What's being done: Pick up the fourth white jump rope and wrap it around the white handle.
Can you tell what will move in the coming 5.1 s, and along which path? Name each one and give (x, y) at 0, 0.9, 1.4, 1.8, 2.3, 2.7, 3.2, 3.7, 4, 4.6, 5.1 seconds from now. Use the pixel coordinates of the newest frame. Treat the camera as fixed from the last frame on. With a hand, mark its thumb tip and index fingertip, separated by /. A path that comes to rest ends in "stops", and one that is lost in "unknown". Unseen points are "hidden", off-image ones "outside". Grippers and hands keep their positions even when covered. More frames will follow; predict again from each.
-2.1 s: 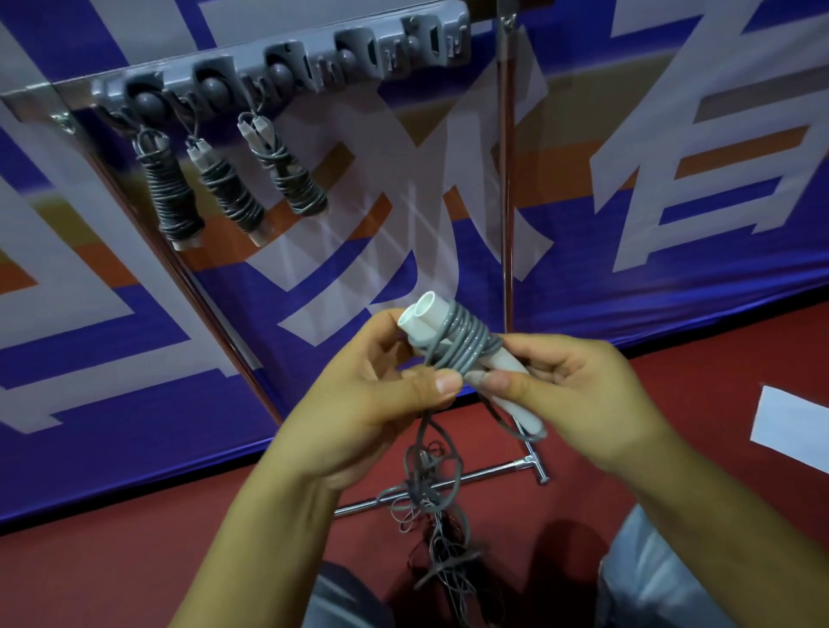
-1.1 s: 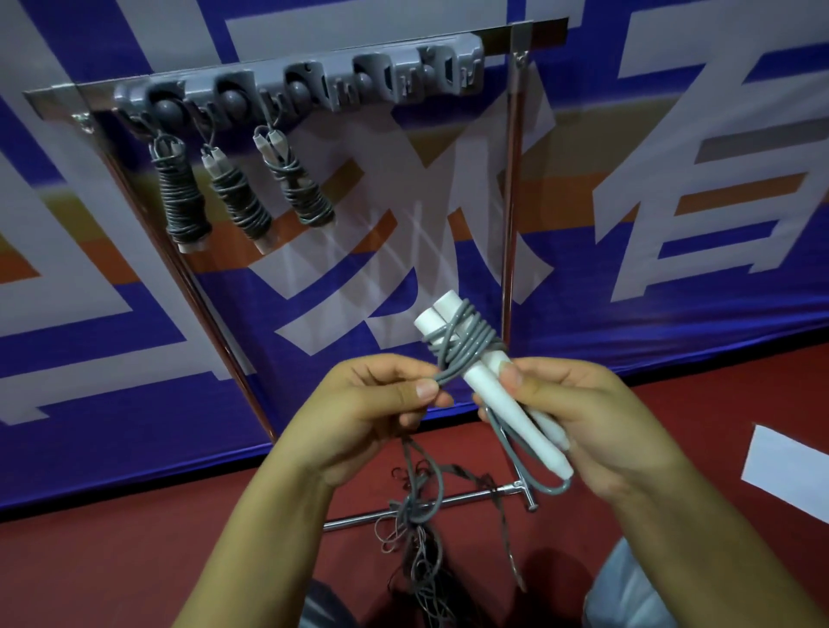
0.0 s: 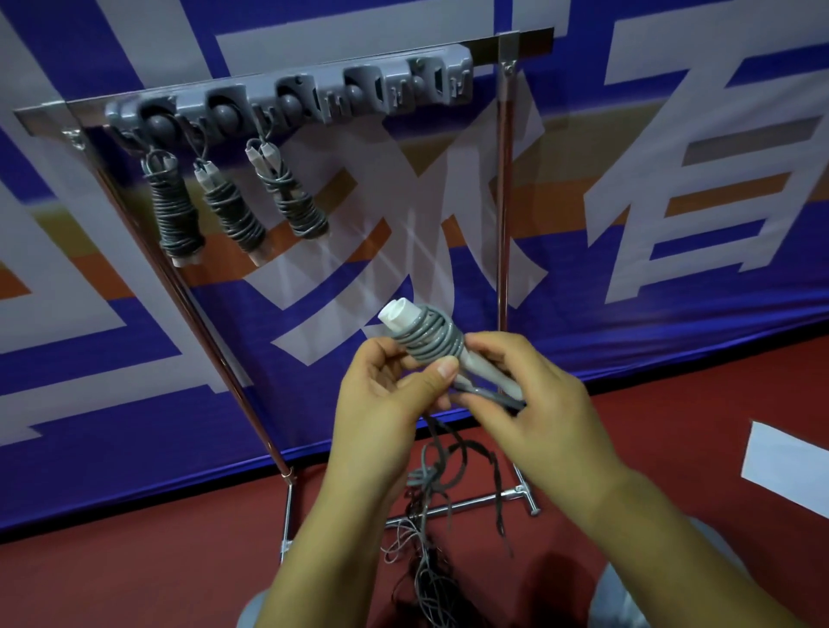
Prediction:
white-handled jump rope with gray cord: (448, 354) (478, 359) (486, 348) (493, 341) (493, 344) (496, 411) (518, 508) (494, 488) (489, 456) (491, 444) (496, 405)
left hand: (462, 369)/(435, 345) (431, 424)/(438, 417) (440, 386)/(455, 370) (480, 396)/(486, 378) (474, 412)/(470, 387) (471, 452)/(473, 408) (478, 470)/(447, 440) (472, 445)/(440, 448) (492, 453)/(447, 441) (457, 417)/(445, 428) (453, 413)/(445, 416)
right hand: (445, 398)/(458, 336) (507, 364)/(488, 334) (505, 345)/(497, 304) (507, 336)/(499, 298) (519, 345)/(494, 308) (529, 402)/(500, 377) (534, 487)/(479, 462) (482, 478)/(457, 460) (479, 448)/(460, 426) (476, 437)/(461, 398) (498, 400)/(489, 371)

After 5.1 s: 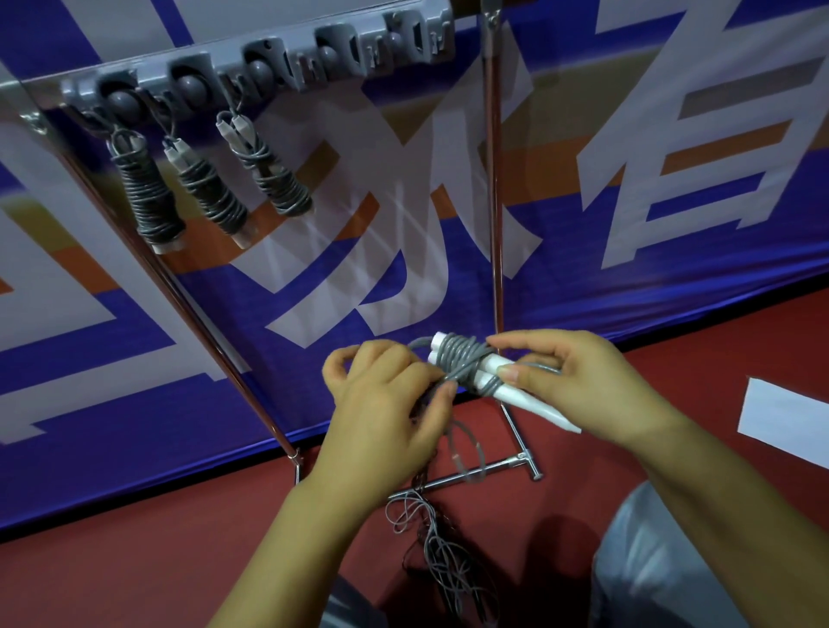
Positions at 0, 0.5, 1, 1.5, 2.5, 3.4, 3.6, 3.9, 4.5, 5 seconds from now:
white-handled jump rope with gray cord: (492, 375) (513, 274) (491, 229) (477, 264) (472, 278) (477, 300) (478, 299) (476, 292) (466, 302) (460, 291)
left hand: (449, 385)/(441, 389) (435, 390)/(404, 363) (407, 430)/(410, 445) (365, 389)/(375, 380) (494, 285)/(503, 332) (463, 305)/(487, 333) (469, 307)/(478, 342) (445, 306)/(465, 327) (457, 335)/(441, 294) (439, 297)/(436, 271)
right hand: (494, 370)/(484, 341) (523, 266)/(519, 241) (506, 219)/(506, 193) (486, 258)/(477, 226) (489, 281)/(472, 243) (489, 290)/(481, 263) (492, 291)/(482, 267) (492, 281)/(486, 251) (495, 303)/(481, 294) (470, 301)/(472, 305)

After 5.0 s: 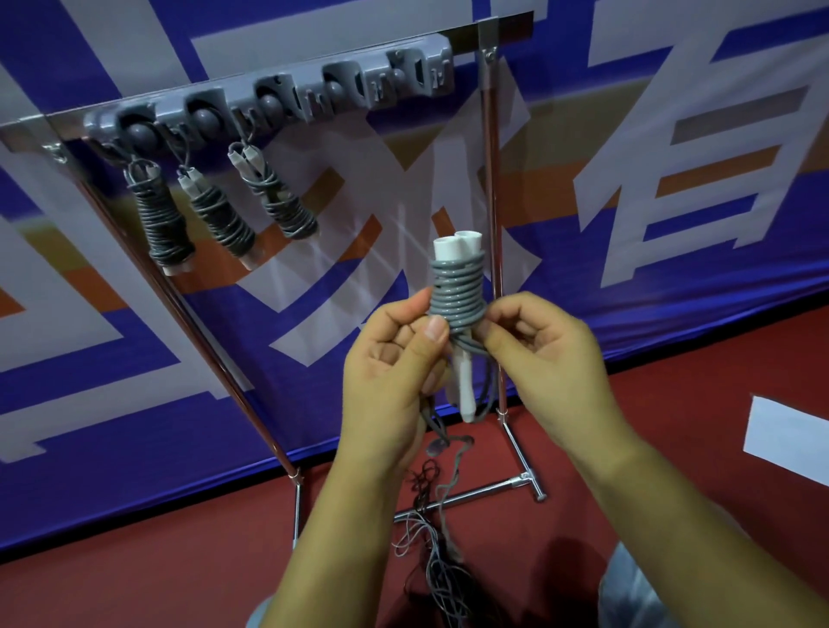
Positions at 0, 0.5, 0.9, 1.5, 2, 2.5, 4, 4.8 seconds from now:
white-handled jump rope with gray cord: (460, 315) (459, 309) (499, 315) (503, 443) (491, 492) (487, 371) (496, 354) (487, 454)
left hand: (440, 321)/(437, 295) (436, 316)/(439, 286) (465, 369)/(476, 312) (467, 423)/(481, 410) (455, 406)/(453, 399) (463, 386)/(445, 385) (500, 434)/(495, 433) (456, 398)/(454, 387)
right hand: (469, 323)/(471, 328) (466, 351)/(478, 303) (555, 332)/(496, 309) (548, 401)/(493, 395) (495, 482)/(497, 468) (484, 369)/(482, 335) (540, 351)/(490, 353) (475, 452)/(476, 435)

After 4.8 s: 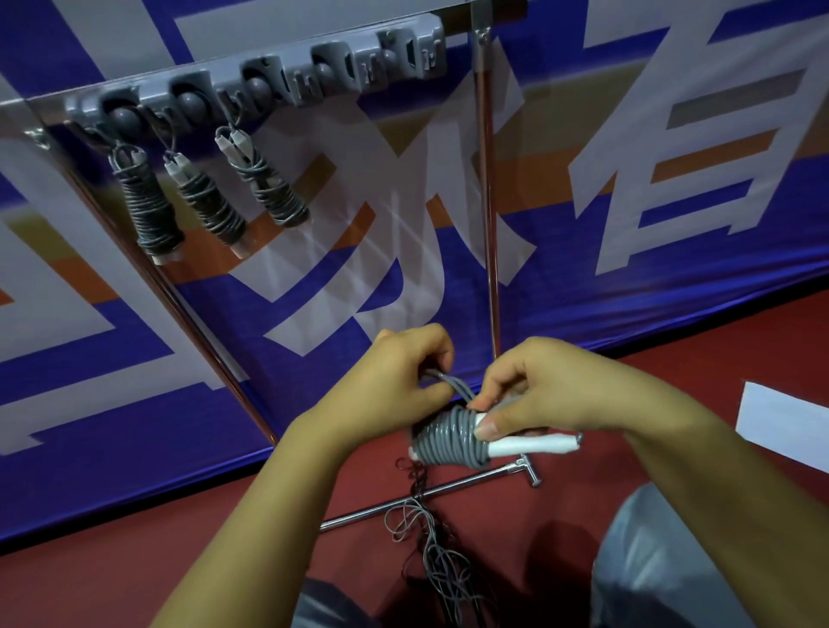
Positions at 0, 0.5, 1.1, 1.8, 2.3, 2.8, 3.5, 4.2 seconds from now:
white-handled jump rope with gray cord: (479, 438) (475, 390) (471, 378) (477, 325) (466, 318) (469, 319) (463, 321) (440, 328)
left hand: (448, 383)/(446, 372) (489, 388)/(460, 376) (464, 407)/(463, 395) (445, 324)/(500, 358) (469, 371)/(480, 377) (455, 355)/(446, 363) (483, 360)/(448, 320) (463, 349)/(431, 313)
right hand: (467, 435)/(468, 419) (468, 399)/(476, 378) (470, 389)/(472, 352) (487, 333)/(484, 309) (478, 327)/(481, 299) (488, 317)/(486, 297) (493, 314)/(464, 323) (452, 367)/(443, 326)

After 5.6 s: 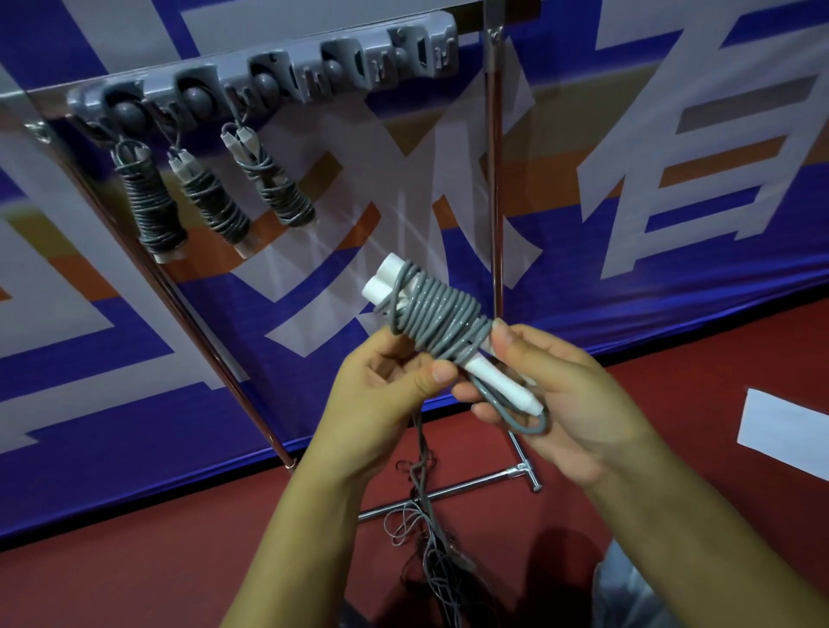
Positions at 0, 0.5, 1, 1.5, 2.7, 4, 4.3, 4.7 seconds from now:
white-handled jump rope with gray cord: (455, 337) (445, 324) (452, 328) (472, 305) (446, 324) (436, 291) (440, 284) (442, 292)
left hand: (468, 371)/(459, 322) (472, 342)/(448, 318) (457, 364)/(449, 334) (466, 340)/(515, 351) (464, 353)/(453, 337) (452, 333)/(478, 335) (452, 335)/(465, 327) (467, 343)/(440, 344)
right hand: (496, 333)/(463, 346) (456, 397)/(470, 309) (494, 361)/(501, 308) (510, 326)/(505, 302) (497, 324)/(498, 312) (483, 309)/(472, 299) (492, 306)/(475, 300) (498, 301)/(480, 302)

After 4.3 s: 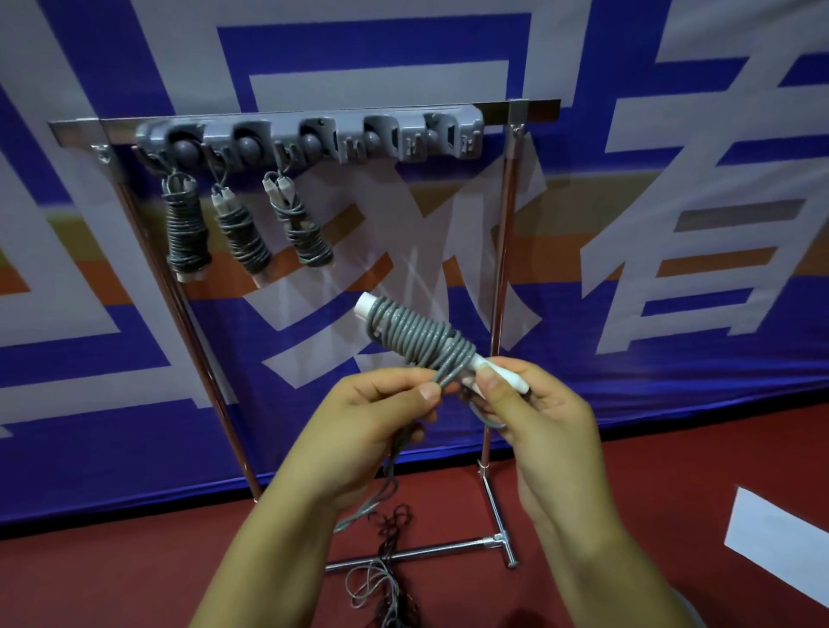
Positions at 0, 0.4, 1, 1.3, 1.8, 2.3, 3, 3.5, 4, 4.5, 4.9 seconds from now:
white-handled jump rope with gray cord: (438, 347) (439, 354) (435, 346) (428, 336) (418, 352) (433, 359) (443, 336) (436, 335) (434, 315) (426, 325) (429, 344)
left hand: (443, 396)/(456, 389) (455, 405)/(430, 402) (469, 406)/(455, 363) (455, 377)/(445, 363) (455, 386)/(445, 384) (441, 397)/(450, 402) (458, 403)/(496, 397) (463, 402)/(483, 408) (450, 358)/(426, 376) (449, 383)/(453, 383) (467, 387)/(455, 364)
right hand: (482, 375)/(467, 366) (488, 372)/(472, 369) (485, 373)/(453, 376) (449, 409)/(462, 353) (460, 402)/(459, 357) (485, 392)/(476, 372) (503, 366)/(486, 343) (499, 369)/(479, 348) (496, 336)/(481, 318) (494, 340)/(478, 326) (492, 353)/(477, 348)

